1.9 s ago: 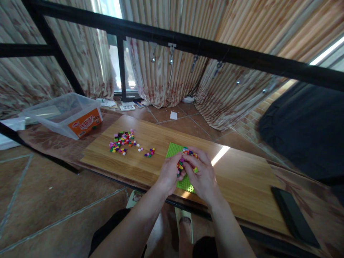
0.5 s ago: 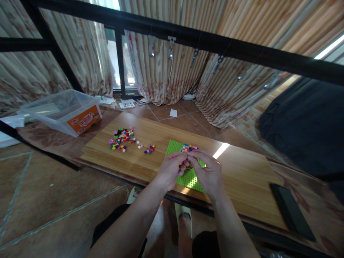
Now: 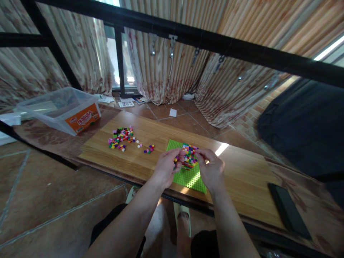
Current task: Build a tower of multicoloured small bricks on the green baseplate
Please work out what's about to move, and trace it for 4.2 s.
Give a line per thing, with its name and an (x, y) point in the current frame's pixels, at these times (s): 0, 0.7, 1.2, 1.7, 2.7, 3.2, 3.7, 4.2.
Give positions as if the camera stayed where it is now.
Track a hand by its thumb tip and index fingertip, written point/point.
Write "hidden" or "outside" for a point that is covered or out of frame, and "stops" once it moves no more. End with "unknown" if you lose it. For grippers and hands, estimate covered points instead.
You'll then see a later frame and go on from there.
handful of small multicoloured bricks: (176, 163) (175, 162) (175, 162) (174, 163) (179, 173) (176, 164) (173, 162) (173, 162)
left hand: (182, 150)/(185, 155) (179, 149)/(183, 154) (179, 150)/(183, 154) (179, 149)/(184, 155) (181, 145)/(191, 157) (174, 143)/(187, 157) (171, 143)/(183, 153) (170, 143)/(182, 153)
right hand: (198, 154)/(195, 152) (193, 154)/(193, 153) (192, 154)/(195, 152) (193, 153)/(196, 152) (180, 162)/(177, 160) (202, 154)/(201, 152) (201, 154)/(196, 151) (197, 156)/(194, 156)

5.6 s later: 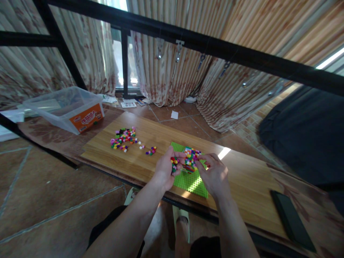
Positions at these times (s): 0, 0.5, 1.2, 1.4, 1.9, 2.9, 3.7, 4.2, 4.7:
handful of small multicoloured bricks: (174, 164) (174, 164) (174, 164) (174, 164) (174, 164) (174, 164) (174, 164) (175, 165) (180, 160)
left hand: (172, 147)/(185, 155) (172, 147)/(184, 154) (173, 147)/(184, 155) (172, 147)/(184, 155) (172, 147)/(183, 155) (172, 146)/(183, 155) (172, 146)/(183, 155) (173, 148)/(185, 155) (176, 147)/(186, 143)
right hand: (199, 160)/(197, 160) (198, 160)/(196, 160) (203, 159)/(200, 158) (202, 158)/(199, 157) (202, 156)/(200, 156) (198, 159)/(193, 157) (199, 154)/(198, 150) (195, 155)/(197, 150) (204, 158)/(201, 154)

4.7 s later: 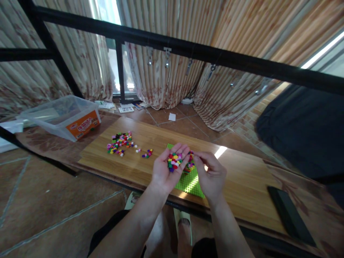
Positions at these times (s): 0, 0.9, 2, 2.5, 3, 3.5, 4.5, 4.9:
left hand: (170, 149)/(179, 145) (171, 148)/(180, 144) (166, 148)/(172, 145) (165, 148)/(171, 145) (165, 147)/(172, 146) (165, 147)/(173, 147) (173, 148)/(186, 147) (175, 148)/(188, 147)
right hand: (197, 158)/(194, 155) (197, 160)/(196, 157) (194, 160)/(193, 158) (196, 160)/(195, 158) (197, 157)/(196, 157) (194, 156)/(194, 157) (190, 161)/(185, 155) (191, 161)/(185, 158)

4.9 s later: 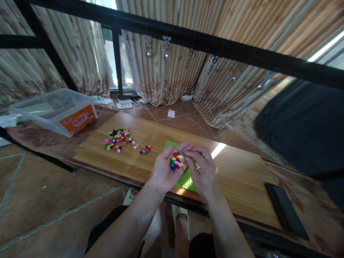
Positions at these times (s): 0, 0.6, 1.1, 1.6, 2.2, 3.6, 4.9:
handful of small multicoloured bricks: (177, 161) (167, 157) (168, 158) (167, 158) (167, 158) (176, 160) (165, 159)
left hand: (173, 144)/(187, 144) (164, 143)/(173, 143) (164, 145)/(172, 143) (164, 145)/(172, 144) (164, 144)/(172, 144) (171, 144)/(185, 143) (164, 145)/(168, 144)
right hand: (190, 157)/(184, 155) (207, 154)/(205, 153) (195, 156)/(194, 156) (194, 155)/(195, 155) (194, 155)/(195, 155) (186, 159)/(181, 154) (194, 159)/(193, 158)

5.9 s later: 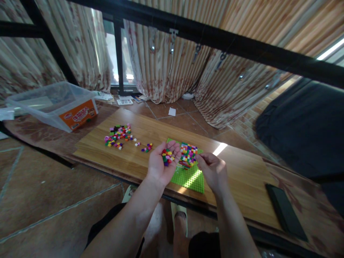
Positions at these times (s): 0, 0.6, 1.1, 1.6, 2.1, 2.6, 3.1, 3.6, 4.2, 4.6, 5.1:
handful of small multicoloured bricks: (168, 156) (167, 157) (168, 158) (169, 159) (170, 159) (174, 158) (173, 161) (174, 161) (175, 161) (171, 161) (170, 161)
small orange brick: hidden hidden hidden hidden hidden hidden (183, 152) (183, 150) (181, 150) (175, 149) (175, 149)
left hand: (166, 143)/(171, 142) (166, 143)/(171, 143) (166, 144)/(172, 143) (169, 147)/(174, 145) (168, 146)/(175, 144) (172, 143)/(184, 143) (176, 148)/(183, 148) (189, 150)/(186, 160) (183, 150)/(184, 155) (175, 148)/(178, 151) (175, 148)/(178, 152)
right hand: (197, 156)/(196, 158) (196, 155)/(197, 157) (196, 155)/(196, 157) (195, 154)/(195, 156) (197, 153)/(197, 154) (185, 159)/(181, 154) (189, 156)/(186, 154) (191, 157)/(187, 154) (201, 153)/(199, 153) (193, 157)/(191, 156) (192, 155)/(192, 156)

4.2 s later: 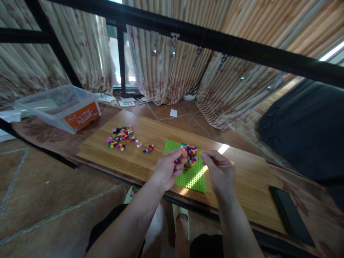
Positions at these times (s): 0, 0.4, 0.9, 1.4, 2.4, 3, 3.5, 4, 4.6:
left hand: (184, 151)/(185, 157) (177, 149)/(180, 152) (176, 149)/(179, 153) (176, 150)/(180, 153) (180, 150)/(183, 154) (190, 153)/(188, 161) (179, 148)/(182, 153) stops
right hand: (202, 154)/(200, 154) (195, 158)/(193, 157) (193, 156)/(194, 157) (195, 156)/(193, 158) (212, 152)/(210, 151) (191, 159)/(187, 156) (201, 154)/(197, 154) (194, 157)/(191, 156) (193, 157)/(191, 156)

